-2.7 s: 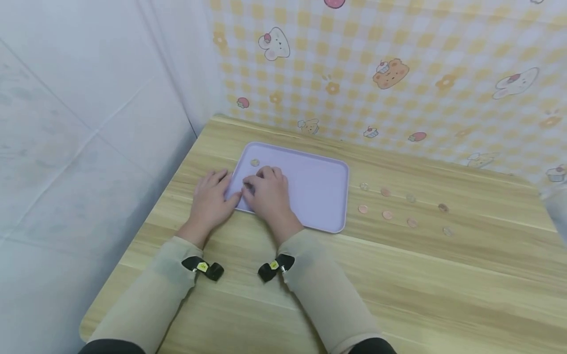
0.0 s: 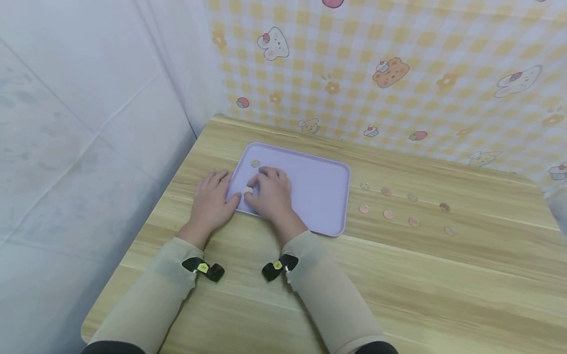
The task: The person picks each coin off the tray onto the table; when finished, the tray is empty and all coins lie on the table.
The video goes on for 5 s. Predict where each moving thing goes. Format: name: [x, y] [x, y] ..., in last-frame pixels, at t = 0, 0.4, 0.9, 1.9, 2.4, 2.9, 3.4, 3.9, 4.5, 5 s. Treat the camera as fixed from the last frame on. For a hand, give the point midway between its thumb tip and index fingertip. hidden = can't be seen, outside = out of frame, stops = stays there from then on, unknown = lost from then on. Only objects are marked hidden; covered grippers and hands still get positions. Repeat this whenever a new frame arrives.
silver coin: [248, 190] [240, 189] [251, 184] [265, 189] [289, 192] [329, 191] [366, 199] [409, 210] [465, 227] [488, 236]
right hand: [244, 190] [237, 190] [242, 183] [257, 189] [282, 194] [321, 191] [359, 199] [401, 209] [459, 225] [484, 233]

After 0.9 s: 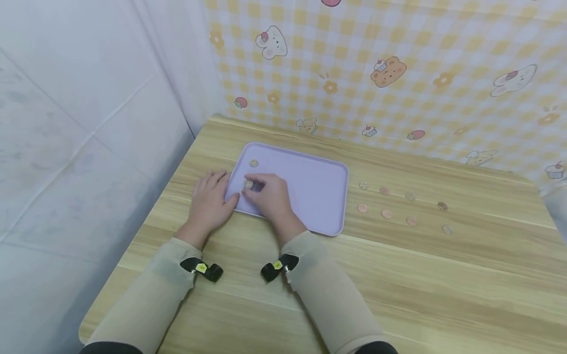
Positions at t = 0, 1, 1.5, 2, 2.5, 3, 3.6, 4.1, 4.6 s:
silver coin: [249, 184] [263, 188] [288, 192] [327, 190] [365, 198] [408, 208] [463, 226] [486, 234] hidden
right hand: [240, 183] [255, 189] [280, 193] [319, 190] [357, 198] [399, 208] [457, 224] [482, 232] [489, 238]

